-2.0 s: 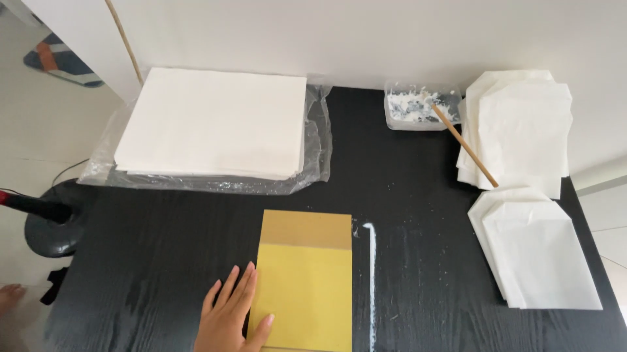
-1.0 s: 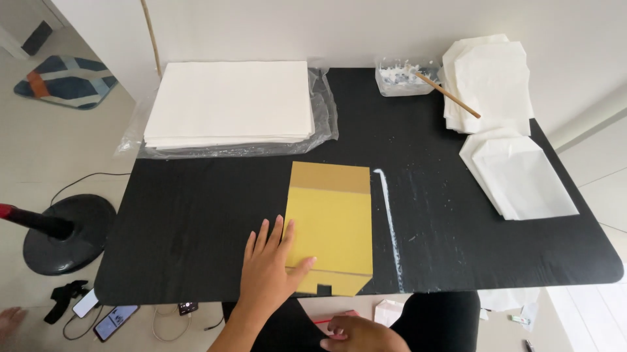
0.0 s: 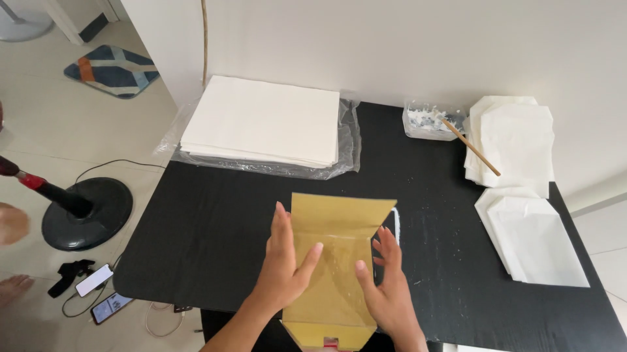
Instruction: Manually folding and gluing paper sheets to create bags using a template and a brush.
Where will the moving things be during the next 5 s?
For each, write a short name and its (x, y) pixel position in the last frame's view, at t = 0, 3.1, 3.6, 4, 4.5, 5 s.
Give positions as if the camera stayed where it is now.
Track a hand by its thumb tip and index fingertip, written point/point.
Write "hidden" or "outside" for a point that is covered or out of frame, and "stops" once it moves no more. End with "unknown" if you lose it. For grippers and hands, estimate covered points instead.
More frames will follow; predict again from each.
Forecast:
yellow cardboard template: (333, 269) (335, 211) stops
left hand: (316, 253)/(284, 211) (312, 222)/(291, 180) (311, 228)/(290, 185) (321, 217)/(299, 179) (317, 222)/(299, 180) (318, 220)/(303, 183)

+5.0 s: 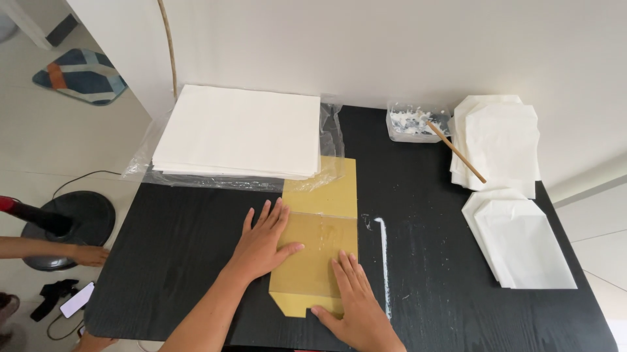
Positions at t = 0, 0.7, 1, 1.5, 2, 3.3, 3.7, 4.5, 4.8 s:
yellow cardboard template: (317, 238) (317, 238) (317, 238) (317, 238) (317, 238) (323, 244) (320, 240) (311, 247) (308, 255)
white paper sheet: (242, 130) (242, 130) (242, 130) (242, 130) (233, 132) (217, 256) (189, 305) (252, 308) (260, 291)
left hand: (301, 245)/(284, 206) (301, 244)/(283, 208) (303, 245)/(280, 206) (286, 225)/(274, 200) (274, 174)/(271, 164) (225, 317)/(226, 286) outside (266, 344)/(259, 311) (277, 331)/(268, 297)
right hand: (314, 308)/(335, 264) (316, 310)/(342, 260) (316, 311)/(341, 262) (321, 313)/(345, 263) (309, 321)/(332, 256) (335, 298)/(337, 280) (354, 263)/(355, 255) (347, 275)/(348, 274) (332, 304)/(335, 300)

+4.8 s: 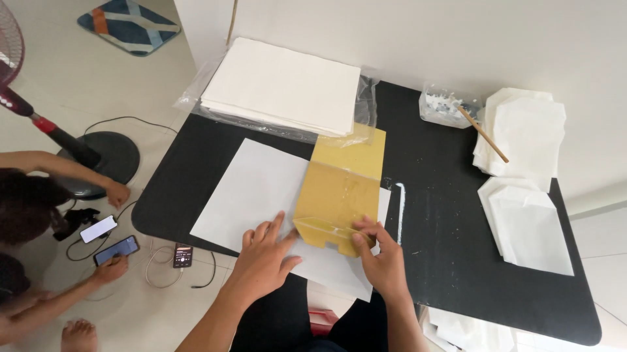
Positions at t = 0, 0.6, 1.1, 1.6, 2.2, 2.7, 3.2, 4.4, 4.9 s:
white paper sheet: (294, 215) (303, 214) (308, 210) (311, 218) (314, 218) (308, 217) (319, 213) (310, 212) (307, 217)
left hand: (300, 257)/(295, 229) (316, 265)/(296, 215) (317, 262)/(298, 216) (318, 265)/(300, 220) (317, 262)/(295, 219) (295, 224)/(285, 195) (299, 230)/(290, 194) stops
right hand: (355, 239)/(357, 237) (354, 242)/(356, 243) (356, 239)/(357, 241) (355, 237)/(355, 240) (351, 238)/(358, 240) (346, 252)/(357, 248) (343, 256)/(354, 240) (336, 261)/(345, 240) (340, 250)/(343, 239)

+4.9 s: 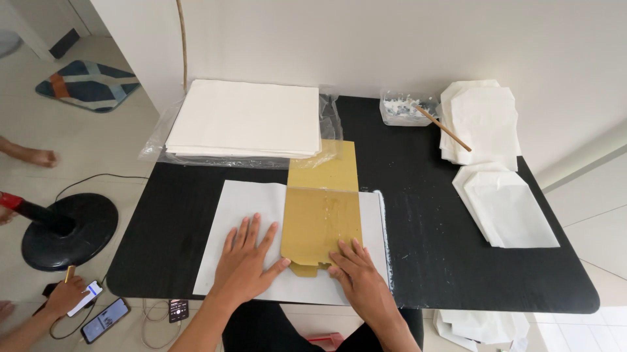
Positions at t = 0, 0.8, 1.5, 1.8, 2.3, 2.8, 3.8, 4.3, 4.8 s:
yellow cardboard template: (321, 209) (324, 209) (323, 205) (323, 207) (322, 208) (321, 206) (321, 183) stops
white paper sheet: (293, 242) (295, 240) (296, 239) (296, 242) (294, 241) (294, 241) (294, 241) (299, 244) (308, 249)
left hand: (286, 259)/(271, 225) (289, 260)/(272, 225) (293, 263)/(272, 225) (299, 274)/(272, 226) (300, 277)/(272, 227) (300, 276)/(272, 226) (287, 257)/(277, 228) (259, 310)/(230, 234) (249, 294)/(261, 239)
right hand: (330, 269)/(332, 256) (331, 274)/(333, 257) (329, 274)/(331, 253) (330, 265)/(331, 252) (329, 257)/(331, 249) (323, 266)/(326, 252) (326, 279)/(325, 259) stops

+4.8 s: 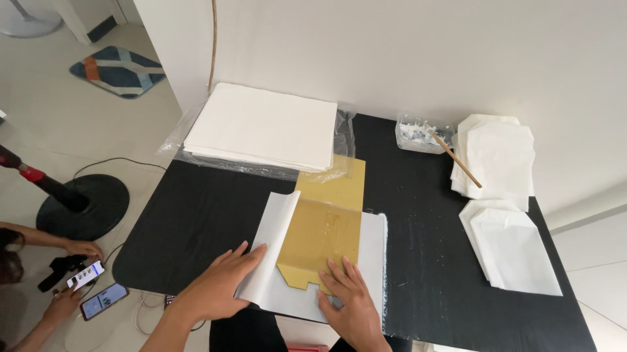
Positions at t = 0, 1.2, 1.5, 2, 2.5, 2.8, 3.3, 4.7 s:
left hand: (241, 301)/(261, 247) (313, 263)/(303, 231) (318, 261)/(311, 231) (327, 273)/(316, 232) (328, 279)/(314, 231) (326, 281)/(313, 232) (324, 280)/(309, 240) (293, 271)/(291, 242)
right hand: (321, 297)/(322, 277) (332, 288)/(347, 263) (333, 288)/(342, 262) (340, 294)/(340, 266) (336, 275)/(331, 255) (330, 240)/(335, 222) (324, 232)/(326, 213) (321, 222)/(328, 199)

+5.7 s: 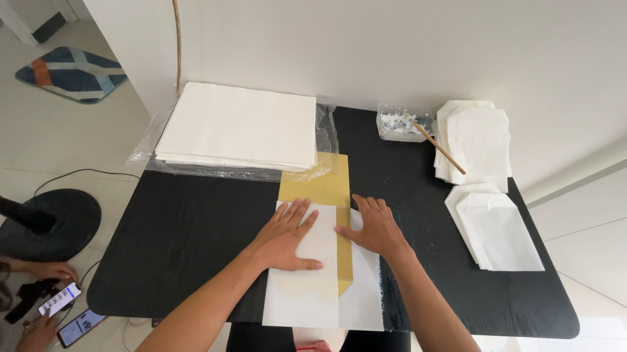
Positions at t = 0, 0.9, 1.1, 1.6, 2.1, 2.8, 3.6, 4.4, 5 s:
left hand: (324, 267)/(316, 215) (326, 267)/(320, 215) (327, 265)/(320, 214) (327, 261)/(317, 213) (328, 259)/(319, 213) (346, 262)/(332, 221) (343, 266)/(334, 219) stops
right hand: (338, 228)/(356, 199) (347, 233)/(360, 207) (346, 234)/(354, 209) (350, 235)/(353, 213) (333, 232)/(344, 214) (340, 232)/(345, 215) (352, 260)/(348, 240) (349, 333)/(353, 286) (352, 233)/(347, 217)

